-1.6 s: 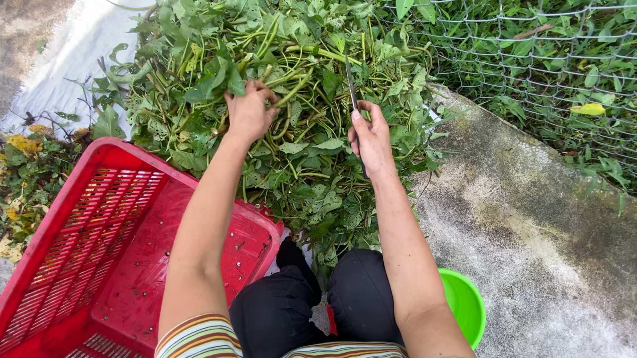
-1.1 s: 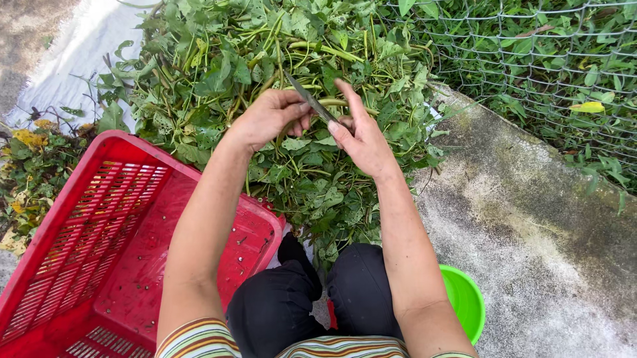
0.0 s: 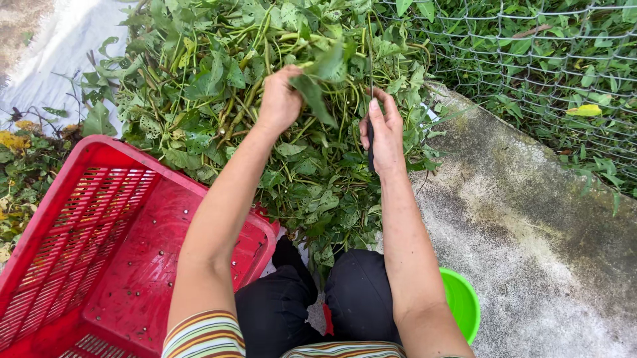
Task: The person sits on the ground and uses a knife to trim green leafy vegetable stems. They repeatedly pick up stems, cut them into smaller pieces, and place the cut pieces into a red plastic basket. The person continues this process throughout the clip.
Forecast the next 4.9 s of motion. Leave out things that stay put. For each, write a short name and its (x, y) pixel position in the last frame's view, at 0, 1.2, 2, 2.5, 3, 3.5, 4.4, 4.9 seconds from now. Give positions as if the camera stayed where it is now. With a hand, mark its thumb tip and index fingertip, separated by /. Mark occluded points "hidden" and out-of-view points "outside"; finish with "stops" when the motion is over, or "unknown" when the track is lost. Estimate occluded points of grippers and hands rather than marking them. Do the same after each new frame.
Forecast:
black-handled knife: (371, 102) (379, 91) (332, 121) (362, 108) (362, 110) (316, 116) (368, 97) (358, 96)
leafy green vine stem: (314, 75) (316, 86) (304, 99) hidden hidden hidden hidden hidden
left hand: (310, 86)/(314, 90) (289, 96)/(296, 95) (287, 95)/(285, 90) (292, 119)/(282, 97) (291, 136)/(292, 133) (298, 118)/(303, 117) (291, 108)/(291, 100) (270, 113)/(258, 102)
right hand: (372, 99)/(367, 89) (371, 82)/(373, 81) (339, 112)/(329, 115) (361, 87)/(362, 94) (354, 95)/(356, 86) (320, 112)/(312, 96) (366, 95)/(384, 85) (356, 96)/(357, 86)

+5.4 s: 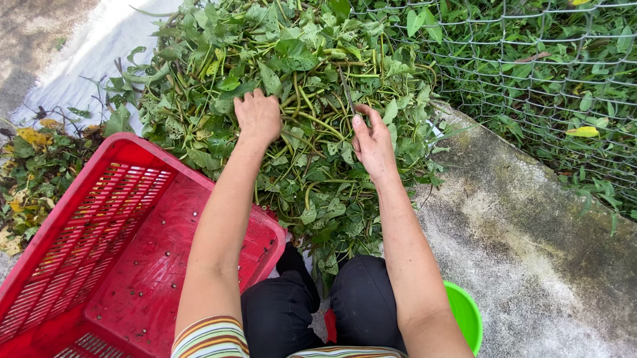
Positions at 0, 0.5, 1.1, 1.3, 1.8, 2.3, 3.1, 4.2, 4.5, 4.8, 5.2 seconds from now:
black-handled knife: (353, 111) (356, 115) (360, 119) (360, 118) (366, 119) (365, 115) (368, 115) (369, 137) (409, 128) stops
curved green stem: (304, 97) (316, 79) hidden hidden hidden hidden hidden hidden hidden hidden hidden
straight green stem: (320, 123) (320, 123) (327, 125) (319, 95) hidden hidden hidden hidden hidden hidden hidden
curved green stem: hidden hidden hidden hidden hidden (323, 85) (303, 95) (303, 95) (303, 95) (303, 95) hidden
bunch of leafy vines: hidden hidden hidden hidden hidden hidden hidden (347, 140) (347, 140) (351, 131) (323, 107)
left hand: (282, 119)/(272, 109) (304, 103)/(312, 103) (304, 123)/(304, 120) (292, 113)/(290, 105) (312, 112)/(313, 107) (299, 87)/(295, 81) (324, 187)/(320, 185) (312, 154)/(318, 136) (359, 176)/(378, 156) (358, 163)/(367, 149) (290, 119)/(301, 102)
right hand: (355, 116)/(353, 107) (354, 117)/(351, 106) (359, 122)/(357, 114) (360, 120)/(357, 113) (367, 122)/(365, 116) (367, 115)/(364, 93) (368, 111)/(381, 98) (375, 123)/(367, 125) (419, 117)/(415, 112) stops

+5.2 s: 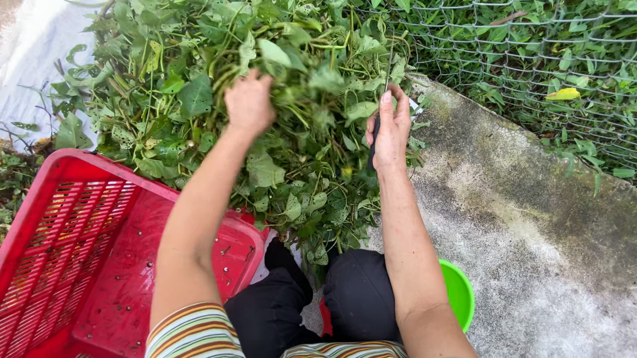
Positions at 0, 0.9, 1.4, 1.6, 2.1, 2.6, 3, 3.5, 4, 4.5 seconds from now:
black-handled knife: (383, 99) (318, 102) (324, 96) (338, 99) (284, 118) (281, 136) (288, 119) (327, 106) (313, 111) (289, 119)
bunch of leafy vines: (289, 89) (218, 62) hidden hidden hidden hidden hidden hidden hidden hidden
branching vine stem with leaves: hidden hidden (237, 92) (208, 48) (259, 108) (236, 111) (268, 75) (294, 93) (299, 101) (259, 81)
left hand: (260, 105)/(269, 85) (185, 79)/(170, 40) (218, 97)/(214, 90) (184, 69)/(194, 71) (262, 112)/(273, 122) (208, 69)/(229, 83) (228, 67)/(259, 69) (293, 108)/(302, 102) (288, 114)/(294, 113) (273, 101)/(277, 92)
right hand: (388, 93)/(386, 86) (320, 104)/(316, 103) (327, 102)/(322, 102) (336, 92)/(328, 83) (291, 132)/(288, 100) (280, 131)/(270, 109) (284, 111)/(280, 107) (333, 95)/(311, 102) (311, 102)/(307, 104) (293, 115)/(282, 94)

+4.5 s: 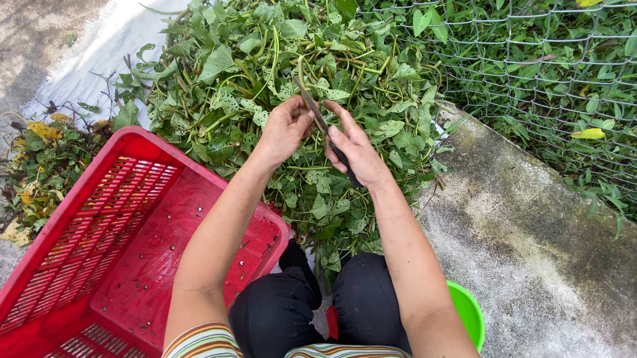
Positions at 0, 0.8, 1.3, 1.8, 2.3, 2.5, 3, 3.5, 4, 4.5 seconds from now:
black-handled knife: (326, 131) (352, 120) (347, 126) (332, 118) (325, 119) (354, 108) (302, 133) (350, 129) (347, 129) (352, 121)
brown stem with yellow leaf: hidden hidden (297, 100) (320, 117) (306, 109) (308, 113) (291, 102) hidden hidden hidden
thin stem with yellowed leaf: hidden hidden hidden hidden hidden hidden hidden (273, 62) (284, 55) (318, 115)
left hand: (312, 114)/(316, 106) (287, 138)/(283, 131) (269, 95)/(269, 93) (304, 126)/(307, 120) (292, 116)/(295, 115) (296, 121)/(299, 119) (281, 112)/(284, 112) (239, 104)/(214, 82) (274, 70)/(271, 65) (299, 127)/(303, 120)
right hand: (332, 128)/(323, 108) (352, 118)/(363, 105) (349, 121)/(341, 102) (335, 125)/(340, 117) (324, 127)/(341, 91) (351, 106)/(351, 91) (306, 137)/(299, 140) (354, 119)/(363, 112) (348, 121)/(336, 116) (356, 121)/(352, 94)

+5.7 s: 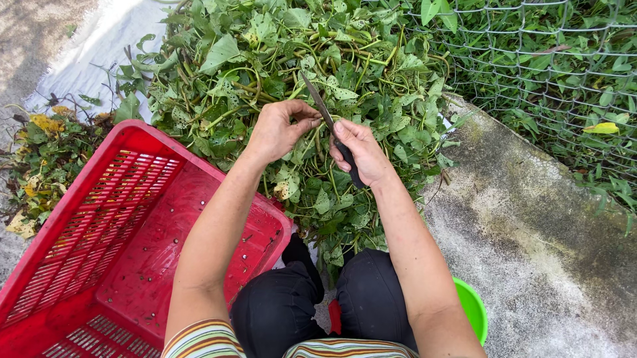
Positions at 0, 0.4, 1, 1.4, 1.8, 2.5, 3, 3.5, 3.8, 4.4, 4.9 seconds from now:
black-handled knife: (332, 129) (352, 121) (372, 107) (402, 107) (383, 111) (373, 115) (362, 108) (336, 117) (367, 125) (433, 120) (423, 122)
thin stem with yellowed leaf: (314, 134) (346, 146) (344, 115) (372, 108) hidden hidden hidden hidden hidden hidden hidden
thick leafy stalk: hidden hidden hidden hidden hidden hidden (281, 91) (351, 115) hidden hidden hidden
large bundle of leafy vines: hidden hidden hidden hidden hidden hidden hidden hidden (296, 94) (308, 100) (218, 80)
left hand: (315, 125)/(314, 116) (286, 107)/(270, 75) (315, 136)/(307, 111) (217, 79)/(220, 75) (321, 147)/(311, 151) (327, 132)/(321, 129) (274, 104)/(268, 92) (330, 126)/(328, 119) (308, 140)/(308, 117) (344, 124)/(352, 107) (243, 99)/(247, 90)
right hand: (338, 123)/(326, 130) (352, 111)/(338, 105) (376, 103)/(364, 91) (414, 97)/(396, 89) (387, 104)/(389, 96) (374, 107)/(373, 97) (359, 111)/(363, 89) (341, 124)/(353, 107) (372, 115)/(381, 106) (442, 113)/(440, 103) (430, 114)/(427, 107)

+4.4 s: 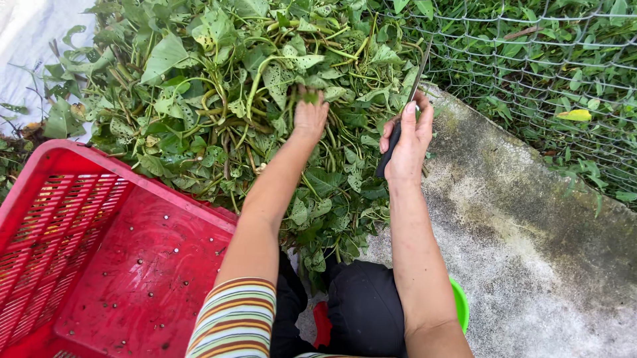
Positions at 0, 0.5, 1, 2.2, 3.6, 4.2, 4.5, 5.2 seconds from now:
black-handled knife: (405, 109) (395, 112) (379, 112) (373, 107) (368, 101) (304, 116) (294, 103) (305, 104)
large bundle of leafy vines: (274, 89) (167, 75) (178, 89) (261, 80) (199, 69) stops
forked green stem with leaves: hidden hidden hidden hidden (320, 103) (306, 112) (305, 108) hidden
left hand: (315, 113)/(322, 95) (200, 94)/(204, 82) (305, 167)/(314, 146) (249, 48)/(244, 23) (296, 109)/(301, 107) (282, 120)/(294, 122) (292, 129)/(296, 132) (209, 108)/(206, 99)
right hand: (413, 102)/(411, 90) (402, 103)/(398, 95) (383, 105)/(382, 94) (377, 96)/(378, 84) (367, 98)/(367, 81) (306, 128)/(316, 106) (300, 112)/(309, 104) (304, 108)/(309, 86)

